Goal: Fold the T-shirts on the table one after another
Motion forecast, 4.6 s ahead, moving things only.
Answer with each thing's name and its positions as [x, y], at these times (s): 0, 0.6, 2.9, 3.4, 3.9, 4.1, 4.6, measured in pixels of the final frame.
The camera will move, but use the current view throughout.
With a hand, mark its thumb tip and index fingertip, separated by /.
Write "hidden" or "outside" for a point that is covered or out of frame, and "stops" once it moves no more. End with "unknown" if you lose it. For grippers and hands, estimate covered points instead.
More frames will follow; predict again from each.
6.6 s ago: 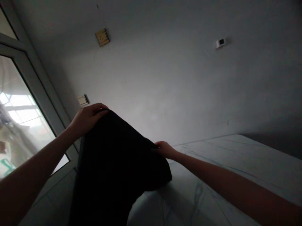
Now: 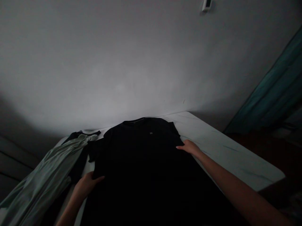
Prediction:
black T-shirt with small chest logo: [143, 173] [143, 175] hidden [143, 167] [143, 167] [143, 167] [139, 158]
left hand: [102, 175]/[98, 178] [95, 178]/[89, 184] unknown
right hand: [177, 146]/[181, 147] [183, 145]/[186, 146] unknown

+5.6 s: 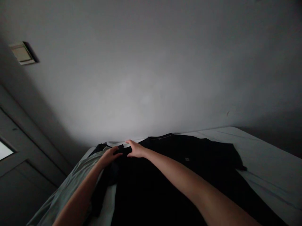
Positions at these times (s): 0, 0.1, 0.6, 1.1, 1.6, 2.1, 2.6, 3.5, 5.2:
black T-shirt with small chest logo: [172, 185] [172, 186] [175, 185] [166, 188] [167, 180] [166, 177] [165, 182] [170, 210] [173, 221]
left hand: [121, 154]/[120, 152] [121, 154]/[121, 152] [105, 157]/[106, 155] [137, 159]/[137, 151] [147, 149]/[146, 143] [141, 148]/[143, 143] [143, 154]/[143, 147] [138, 187]/[141, 174] outside
right hand: [129, 158]/[124, 144] [122, 161]/[116, 148] [119, 159]/[116, 154] [173, 157]/[172, 148] [174, 142]/[173, 137] [174, 139]/[173, 135] [178, 144]/[179, 138] [196, 178]/[195, 165] outside/[239, 216]

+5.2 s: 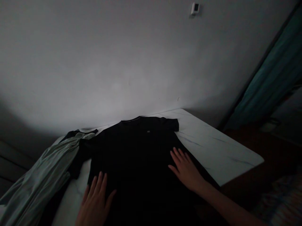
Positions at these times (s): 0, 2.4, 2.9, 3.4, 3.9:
black T-shirt with small chest logo: [138, 171] [139, 167] [139, 167] [140, 167] [146, 159]
right hand: [167, 166]/[169, 153] [187, 150]/[191, 154] [199, 163]/[205, 170] [220, 188]/[223, 188] [214, 184]/[211, 191]

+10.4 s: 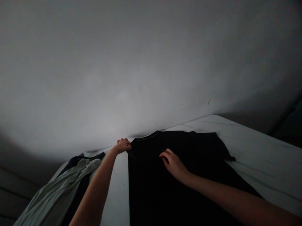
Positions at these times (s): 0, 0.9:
black T-shirt with small chest logo: [177, 182] [182, 194]
right hand: [164, 158]/[159, 159] [173, 209]/[170, 189]

